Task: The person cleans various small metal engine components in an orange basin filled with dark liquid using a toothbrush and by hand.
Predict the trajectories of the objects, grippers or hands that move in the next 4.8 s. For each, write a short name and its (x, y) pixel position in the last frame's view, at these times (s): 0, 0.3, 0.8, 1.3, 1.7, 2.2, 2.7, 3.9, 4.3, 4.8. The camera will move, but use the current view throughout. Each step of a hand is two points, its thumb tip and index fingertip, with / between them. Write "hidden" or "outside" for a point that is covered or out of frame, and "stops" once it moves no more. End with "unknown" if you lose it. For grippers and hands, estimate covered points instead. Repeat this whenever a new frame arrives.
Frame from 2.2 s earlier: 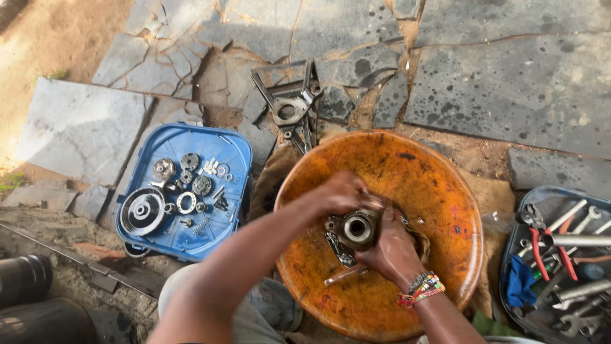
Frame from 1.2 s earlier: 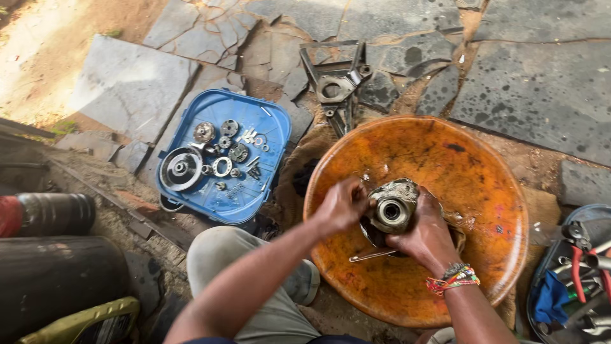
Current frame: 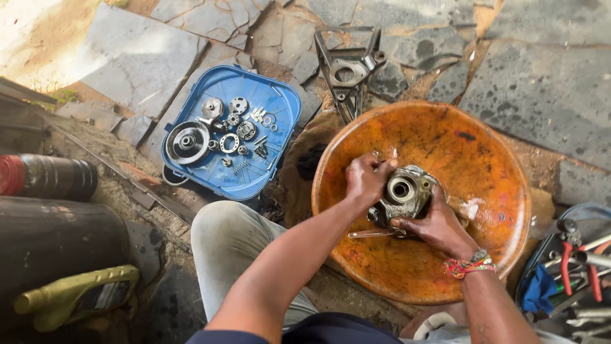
metal engine housing with cylindrical neck: (403, 196) (402, 195) (408, 195) (405, 196) (405, 200) (406, 199) (407, 200) (407, 213) (411, 207) (421, 200)
left hand: (391, 167)/(381, 176) (381, 185)/(375, 176) (382, 192)/(379, 182) (385, 196)/(374, 196) (382, 201)/(375, 198) (380, 193)/(371, 197) (384, 190)/(374, 188) (408, 187)/(416, 185) (398, 215)/(402, 180) (426, 221)/(400, 177)
right hand: (395, 222)/(417, 182) (402, 210)/(420, 173) (398, 206)/(421, 190) (396, 209)/(420, 177) (401, 213)/(416, 183) (401, 212)/(416, 183) (401, 215)/(417, 186) (405, 225)/(418, 192) (404, 223)/(420, 191) (419, 228)/(429, 185)

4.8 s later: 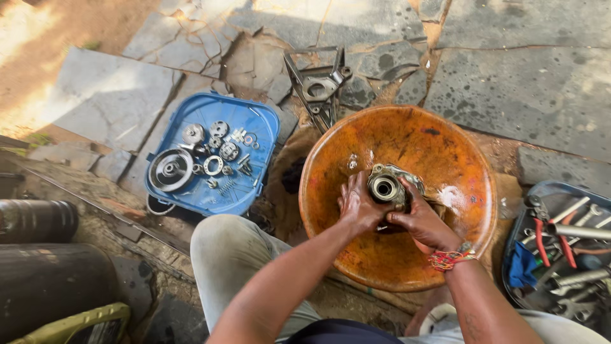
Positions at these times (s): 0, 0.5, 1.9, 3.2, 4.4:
metal engine housing with cylindrical neck: (388, 192) (391, 192) (403, 183) (413, 190) (402, 186)
left hand: (394, 211)/(367, 175) (380, 200)/(375, 169) (388, 220)/(384, 163) (389, 213)/(398, 156) (371, 177)/(388, 168)
right hand: (389, 217)/(393, 177) (388, 208)/(404, 176) (386, 190)/(439, 168) (436, 191)/(440, 183) (416, 199)/(441, 195)

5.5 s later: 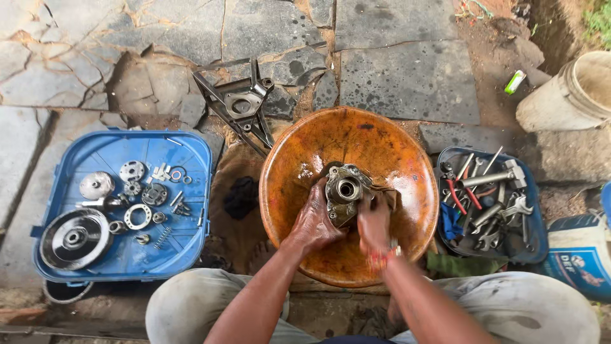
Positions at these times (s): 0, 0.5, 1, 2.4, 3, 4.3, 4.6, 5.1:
right hand: (364, 200)/(365, 196) (369, 196)/(367, 189) (349, 214)/(362, 177) (339, 220)/(381, 179) (337, 203)/(378, 175) (357, 209)/(371, 189) (355, 204)/(376, 182) (372, 190)/(372, 187)

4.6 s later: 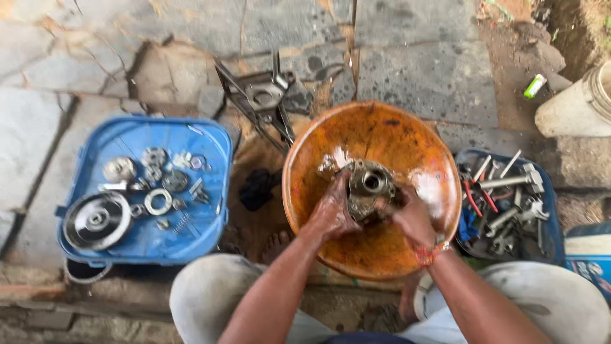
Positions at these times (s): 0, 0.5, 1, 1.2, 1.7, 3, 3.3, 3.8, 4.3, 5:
metal engine housing with cylindrical neck: (369, 190) (366, 194) (361, 200) (366, 200) (364, 201) (369, 190) (343, 180) (337, 176) (353, 184) (355, 187)
dark oily rag: (412, 202) (412, 202) (412, 202) (412, 202) (412, 202) (412, 202) (412, 202) (391, 174) (408, 171) (347, 160)
left hand: (364, 227)/(349, 167) (360, 232)/(343, 177) (360, 242)/(343, 178) (366, 242)/(344, 178) (364, 241)/(342, 175) (380, 203)/(368, 181) (352, 177)/(336, 159) (349, 173)/(334, 159) (372, 183)/(356, 166) (361, 189)/(361, 166)
right hand: (375, 202)/(397, 182) (391, 191)/(391, 189) (382, 203)/(391, 196) (389, 206)/(391, 193) (397, 187)/(396, 187) (391, 183)/(384, 169) (364, 207)/(364, 201) (371, 204)/(373, 180) (419, 160)/(404, 158) (350, 160)/(346, 162)

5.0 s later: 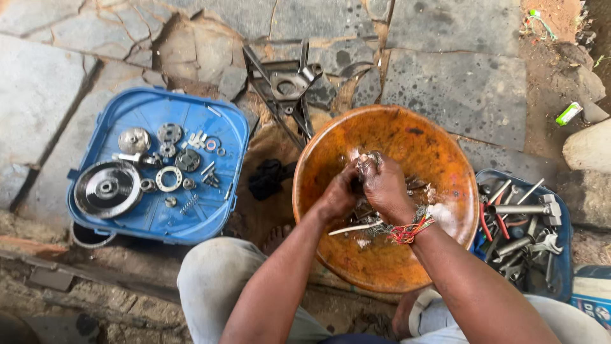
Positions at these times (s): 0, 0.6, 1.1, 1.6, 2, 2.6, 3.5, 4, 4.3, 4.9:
metal engine housing with cylindrical neck: (368, 191) (384, 188) (386, 187) (389, 185) (394, 189) (386, 191) (385, 196) (385, 187) (389, 183) (381, 188)
dark oily rag: (368, 164) (418, 190) (372, 200) (367, 197) (371, 198) (412, 188) (362, 163) (396, 200) (364, 190) (412, 208)
left hand: (373, 194)/(378, 170) (377, 225)/(372, 159) (354, 207)/(372, 157) (362, 193)/(370, 163) (364, 187)/(373, 166) (376, 229)/(367, 159) (379, 220)/(365, 176) (376, 228)/(366, 160) (366, 184)/(367, 162) (377, 225)/(360, 156)
right hand: (368, 163)/(363, 165) (403, 196)/(409, 189) (387, 223)/(382, 213) (369, 223)/(364, 206) (373, 213)/(362, 198) (412, 183)/(409, 176) (376, 172)/(372, 167) (418, 202)/(414, 200) (362, 203)/(361, 194) (416, 215)/(415, 205)

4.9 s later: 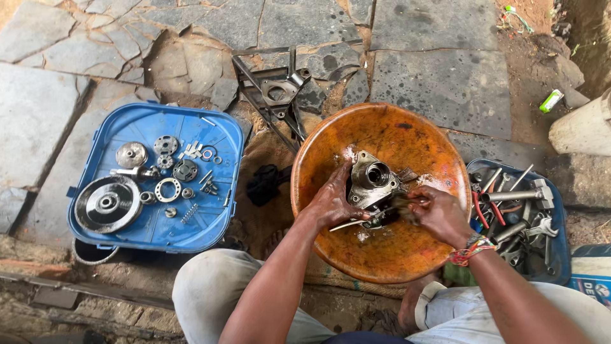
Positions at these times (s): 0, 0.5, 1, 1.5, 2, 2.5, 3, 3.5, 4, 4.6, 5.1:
metal engine housing with cylindrical neck: (372, 184) (365, 186) (352, 189) (341, 198) (342, 196) (342, 194) (340, 191) (338, 191) (334, 195) (341, 189) (342, 177)
dark oily rag: (406, 203) (387, 198) (364, 223) (367, 208) (372, 200) (363, 223) (376, 201) (364, 188) (364, 196) (385, 199) (385, 199)
white toothbrush: (351, 225) (351, 225) (351, 225) (351, 225) (351, 225) (351, 225) (351, 225) (351, 225) (351, 225) (338, 230) (389, 208)
left hand: (371, 221)/(349, 156) (372, 198)/(357, 161) (360, 186)/(345, 169) (319, 174)/(327, 182) (340, 180)/(330, 171) (339, 174)/(316, 170) (337, 176)/(326, 166) (336, 177)/(323, 163) (330, 177)/(311, 162) (348, 188)/(303, 163) (344, 172)/(316, 153)
right hand: (409, 208)/(408, 200) (387, 202)/(385, 193) (368, 233)/(364, 225) (372, 212)/(371, 212) (368, 208)/(371, 194) (355, 229)/(362, 228) (371, 224)/(369, 215) (363, 202)/(358, 195) (368, 190)/(363, 198) (359, 236)/(360, 240) (401, 232)/(401, 235)

